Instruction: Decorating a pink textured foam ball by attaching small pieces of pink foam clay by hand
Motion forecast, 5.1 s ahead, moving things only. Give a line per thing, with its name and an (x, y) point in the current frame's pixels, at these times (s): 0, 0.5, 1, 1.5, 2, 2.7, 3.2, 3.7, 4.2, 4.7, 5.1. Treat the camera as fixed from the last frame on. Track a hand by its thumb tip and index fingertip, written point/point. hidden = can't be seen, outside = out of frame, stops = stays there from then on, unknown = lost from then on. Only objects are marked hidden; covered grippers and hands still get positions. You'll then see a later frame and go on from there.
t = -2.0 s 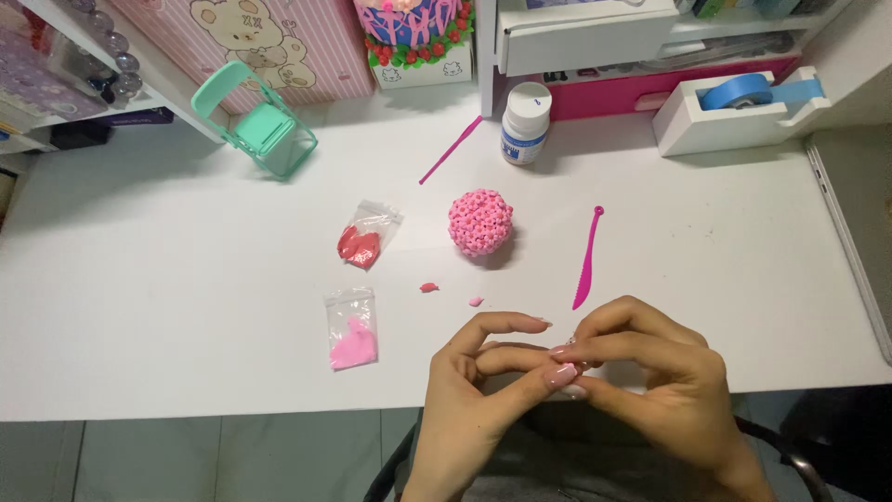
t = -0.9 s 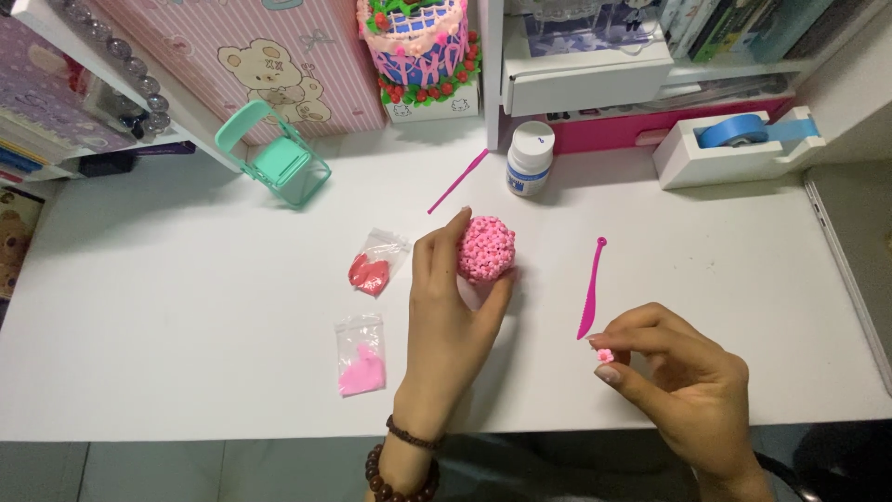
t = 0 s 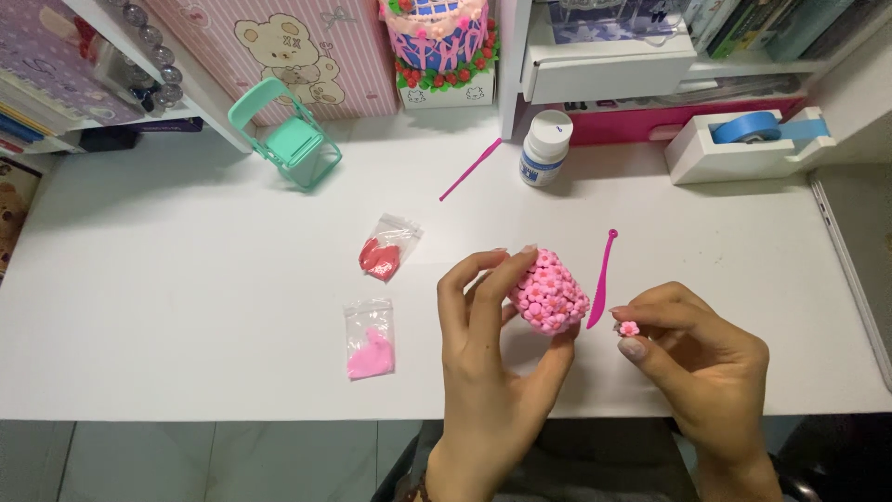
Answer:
pink flower-covered foam ball: (548, 291) (572, 305) (588, 316) (603, 320) (593, 307) (614, 307) (622, 314) (621, 316) (615, 310) stops
small pink clay flower: (629, 329) (641, 329) (653, 324) (679, 341) (709, 360) (680, 338) (668, 335) (654, 345) hidden hidden hidden
left hand: (565, 327)/(531, 252) (597, 345)/(554, 264) (621, 350)/(557, 282) (637, 348)/(560, 291) (595, 332)/(571, 275) (573, 311)/(593, 276) (578, 315)/(607, 292) (582, 319)/(607, 301) (578, 318)/(597, 302) (574, 318)/(592, 300) (574, 321)/(590, 301)
right hand: (622, 341)/(622, 318) (630, 341)/(633, 316) (640, 329)/(651, 305) (620, 351)/(642, 327) (686, 365)/(713, 336) (663, 339)/(684, 313) (655, 333)/(678, 313) (647, 342)/(667, 323) (644, 320)/(650, 305) (641, 322)/(677, 293) (638, 327)/(647, 309)

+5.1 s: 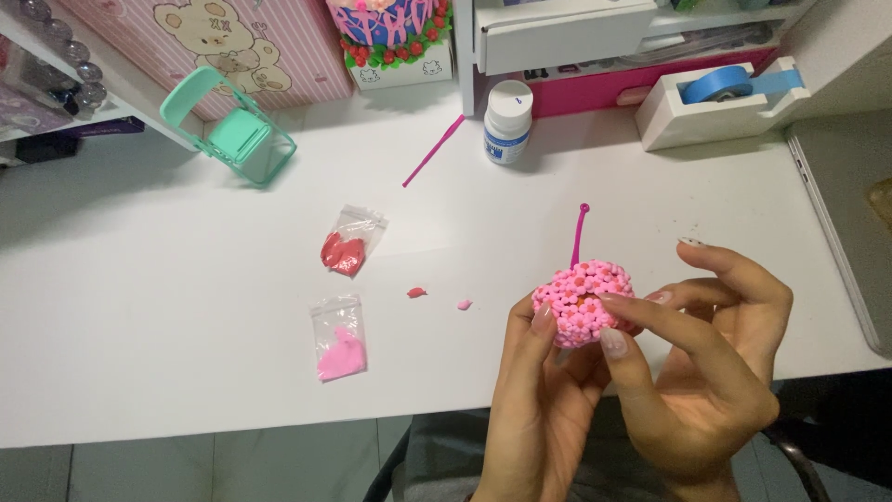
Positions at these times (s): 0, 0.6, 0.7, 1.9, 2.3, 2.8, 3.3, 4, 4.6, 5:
pink flower-covered foam ball: (584, 301) (568, 294) (566, 295) (565, 297) (541, 292) (462, 217) (461, 227) stops
small red clay piece: (417, 291) (417, 291) (417, 291) (417, 291) (417, 291) hidden hidden (418, 296) (487, 327) (515, 342)
left hand: (545, 315)/(563, 291) (528, 306)/(547, 295) (527, 305)/(548, 300) (523, 308)/(539, 303) (527, 303)/(513, 274) (489, 253)/(460, 197) (472, 270)/(444, 179) (424, 321)/(408, 289) (478, 333)/(487, 327) (507, 345)/(519, 343)
right hand: (611, 318)/(619, 299) (616, 390)/(689, 377) (598, 385)/(648, 362) (569, 414)/(612, 366) (643, 416)/(709, 353) (616, 382)/(656, 315) (548, 332)/(553, 307) (467, 312)/(463, 307) (496, 336)/(488, 321) (518, 350)/(520, 344)

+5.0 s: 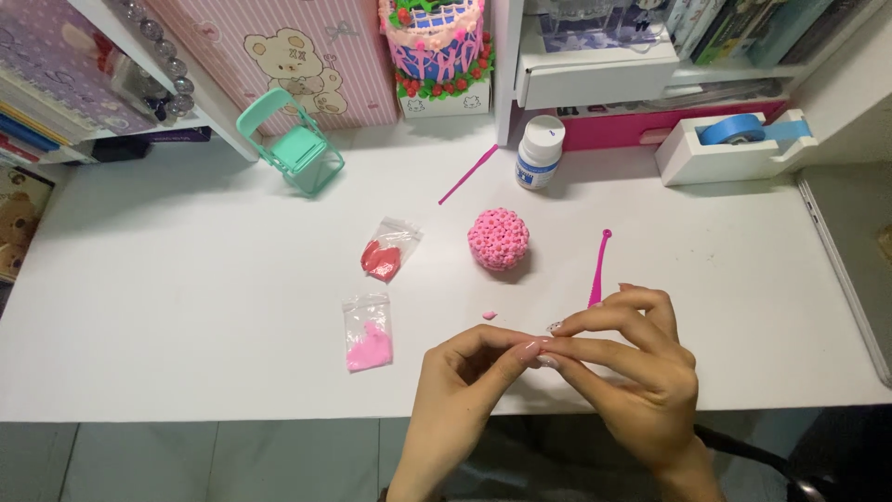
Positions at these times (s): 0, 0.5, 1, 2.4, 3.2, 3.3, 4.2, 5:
magenta plastic clay knife: (598, 272) (598, 272) (584, 243) (591, 268) stops
small red clay piece: (541, 346) (538, 338) hidden (439, 286) stops
tiny red clay bead: hidden hidden hidden hidden (512, 344) hidden hidden (523, 371)
left hand: (535, 345)/(546, 346) (536, 340)/(543, 347) (458, 288)/(456, 271) (406, 286)/(481, 210) (416, 282)/(491, 215) (418, 282)/(491, 214) (422, 288)/(493, 221) (428, 288)/(497, 225)
right hand: (545, 352)/(547, 346) (544, 335)/(545, 338) (583, 279)/(578, 274) (558, 464)/(510, 357) (566, 437)/(525, 338) (567, 458)/(519, 354) (591, 419)/(539, 363) (578, 392)/(538, 362)

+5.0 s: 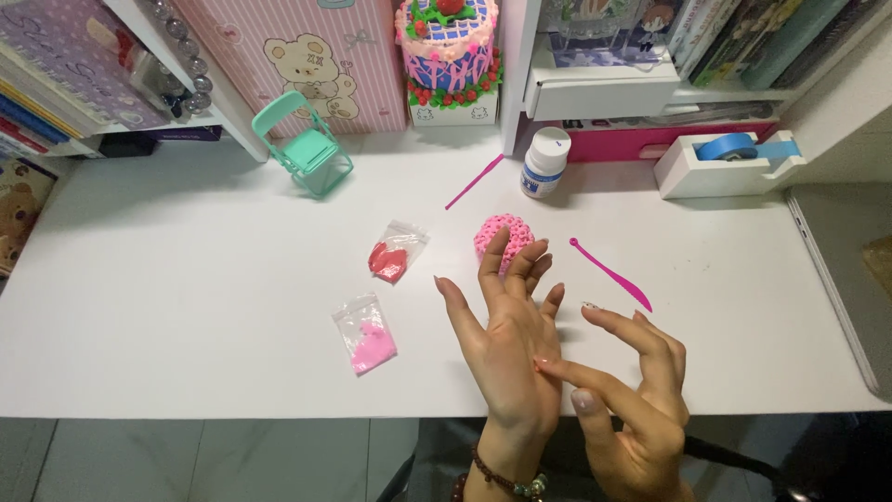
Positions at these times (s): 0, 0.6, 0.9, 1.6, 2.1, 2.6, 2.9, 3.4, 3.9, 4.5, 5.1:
small pink clay piece: hidden hidden (489, 314) (492, 306) (549, 340) (553, 344) (549, 343) (511, 306) (505, 306) hidden hidden
tiny red clay bead: (538, 365) (537, 361) (543, 312) (544, 304) stops
tiny pink clay bead: hidden hidden hidden hidden hidden hidden hidden (580, 315) (495, 337) hidden hidden
left hand: (439, 287)/(507, 229) (444, 287)/(515, 237) (475, 313)/(460, 290) (485, 315)/(489, 310) (545, 340)/(552, 355) (545, 343)/(553, 355) (542, 340)/(548, 356) (506, 309)/(511, 307) (380, 294)/(426, 234) (397, 299)/(460, 231) (406, 296)/(466, 224)
right hand: (588, 389)/(547, 362) (545, 365)/(546, 355) (550, 317)/(547, 310) (565, 309)/(547, 289) (555, 349)/(555, 337) (556, 349)/(560, 344) (553, 350)/(563, 341) (601, 318)/(580, 309) (562, 363)/(503, 332) (537, 391)/(507, 321) (553, 394)/(508, 326)

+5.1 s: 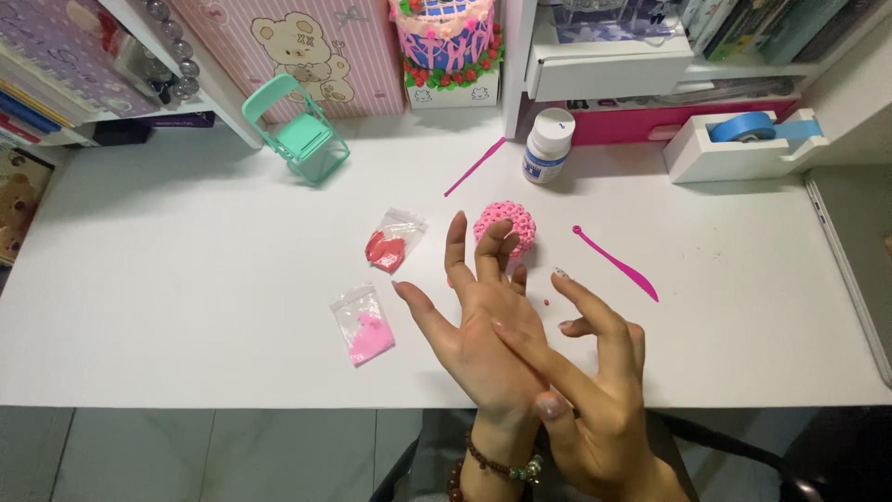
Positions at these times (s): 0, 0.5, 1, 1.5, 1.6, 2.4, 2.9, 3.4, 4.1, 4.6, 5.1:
tiny pink clay bead: hidden (518, 341) (528, 352) (538, 364) (538, 356) (543, 359) (547, 362) (550, 360) (553, 285) (540, 298) hidden
left hand: (403, 291)/(465, 216) (398, 286)/(463, 211) (415, 289)/(484, 209) (412, 291)/(484, 209) (418, 293)/(489, 210) (423, 293)/(493, 215) (433, 289)/(495, 215) (444, 284)/(502, 213) (529, 308)/(498, 280) (551, 335)/(527, 299) (561, 340)/(534, 297)
right hand: (552, 397)/(508, 323) (584, 399)/(530, 336) (587, 401)/(528, 338) (606, 407)/(556, 355) (594, 395)/(547, 346) (603, 422)/(553, 369) (578, 365)/(557, 354) (560, 363)/(553, 354) (560, 289)/(563, 280) (565, 284)/(547, 286) (565, 287)/(545, 283)

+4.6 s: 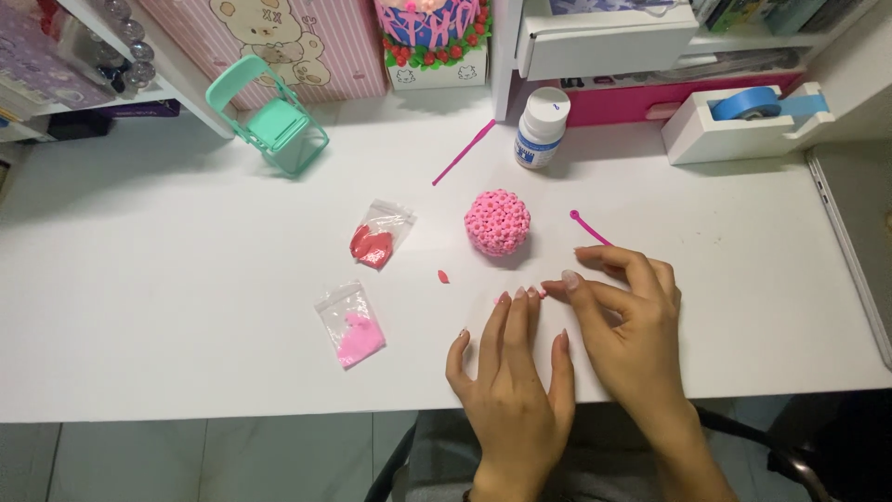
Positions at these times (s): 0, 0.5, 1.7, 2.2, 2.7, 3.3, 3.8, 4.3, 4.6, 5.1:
small pink clay piece: hidden hidden (549, 331) (567, 346) (517, 295) (501, 308) hidden hidden hidden hidden
tiny pink clay bead: hidden hidden hidden hidden (581, 301) (510, 337) hidden hidden hidden (512, 363)
left hand: (555, 333)/(529, 297) (566, 337)/(536, 294) (535, 333)/(541, 330) (557, 345)/(562, 343) (514, 299)/(510, 300) (376, 288)/(436, 229) (384, 286)/(461, 211) (380, 293)/(466, 215) (380, 300)/(459, 216) (386, 304)/(465, 221)
right hand: (568, 278)/(549, 280) (569, 282)/(547, 278) (555, 340)/(551, 316) (569, 347)/(567, 345) (589, 304)/(587, 299) (591, 359)/(513, 334) (573, 447)/(512, 357) (567, 467)/(504, 364) (562, 452)/(501, 359) (585, 394)/(524, 353)

